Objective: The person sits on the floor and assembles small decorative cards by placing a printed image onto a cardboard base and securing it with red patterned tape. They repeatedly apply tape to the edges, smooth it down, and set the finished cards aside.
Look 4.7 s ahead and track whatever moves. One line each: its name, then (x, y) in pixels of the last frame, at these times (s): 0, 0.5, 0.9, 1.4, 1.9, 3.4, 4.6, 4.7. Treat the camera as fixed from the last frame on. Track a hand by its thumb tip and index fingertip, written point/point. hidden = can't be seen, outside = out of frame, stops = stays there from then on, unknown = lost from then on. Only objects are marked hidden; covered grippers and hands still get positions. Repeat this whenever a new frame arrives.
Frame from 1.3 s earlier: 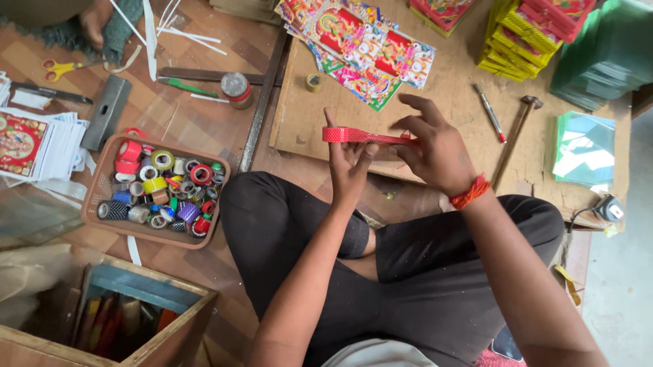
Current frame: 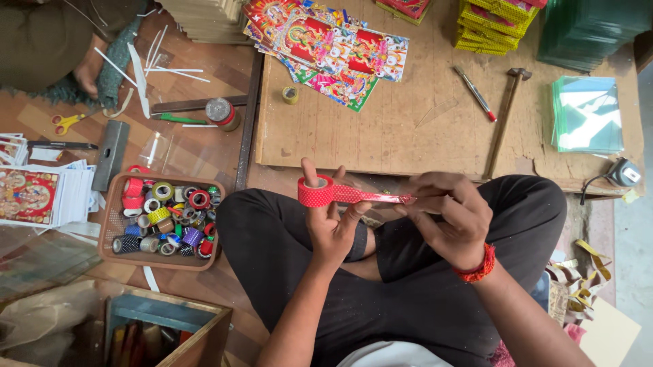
red patterned tape roll: (316, 190) (314, 188) (344, 175) (309, 154) (296, 170) (310, 172) (293, 129) (294, 129)
colorful printed deity card with red edges: (390, 199) (389, 205) (374, 207) (360, 210) (361, 209) (366, 215) (353, 148) (350, 147)
left hand: (365, 206)/(308, 162) (362, 207)/(311, 159) (373, 204)/(354, 152) (333, 162)/(316, 144) (323, 174)/(312, 167) (337, 175)/(307, 153) (330, 128)/(290, 107) (330, 129)/(291, 109)
right hand: (400, 206)/(413, 198) (393, 212)/(402, 200) (387, 214)/(392, 202) (383, 214)/(386, 200) (387, 216)/(389, 200) (395, 214)/(381, 187) (352, 133)/(363, 129) (353, 134)/(362, 119)

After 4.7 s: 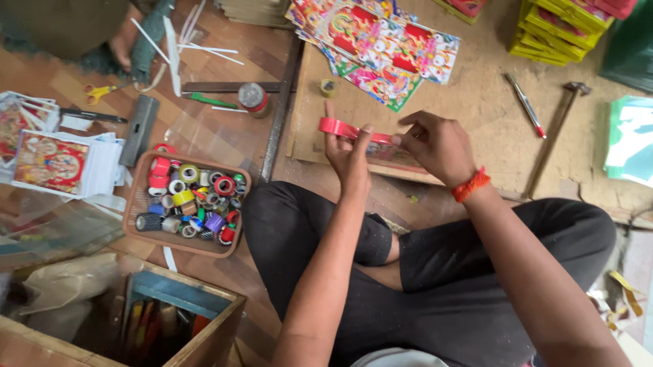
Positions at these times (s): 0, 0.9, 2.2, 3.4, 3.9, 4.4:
red patterned tape roll: (331, 125) (330, 135) (342, 139) (364, 162) (366, 168) (370, 166)
colorful printed deity card with red edges: (389, 151) (395, 149) (397, 184) (409, 217) (414, 218) (416, 218)
left hand: (370, 130)/(330, 104) (365, 131)/(326, 114) (391, 163)/(346, 112) (394, 173)/(367, 140) (399, 177)/(370, 144) (399, 176)/(369, 145)
right hand: (395, 139)/(405, 123) (399, 166)/(401, 137) (431, 206)/(443, 201) (430, 221)/(430, 210) (445, 216)/(442, 206) (460, 214)/(449, 193)

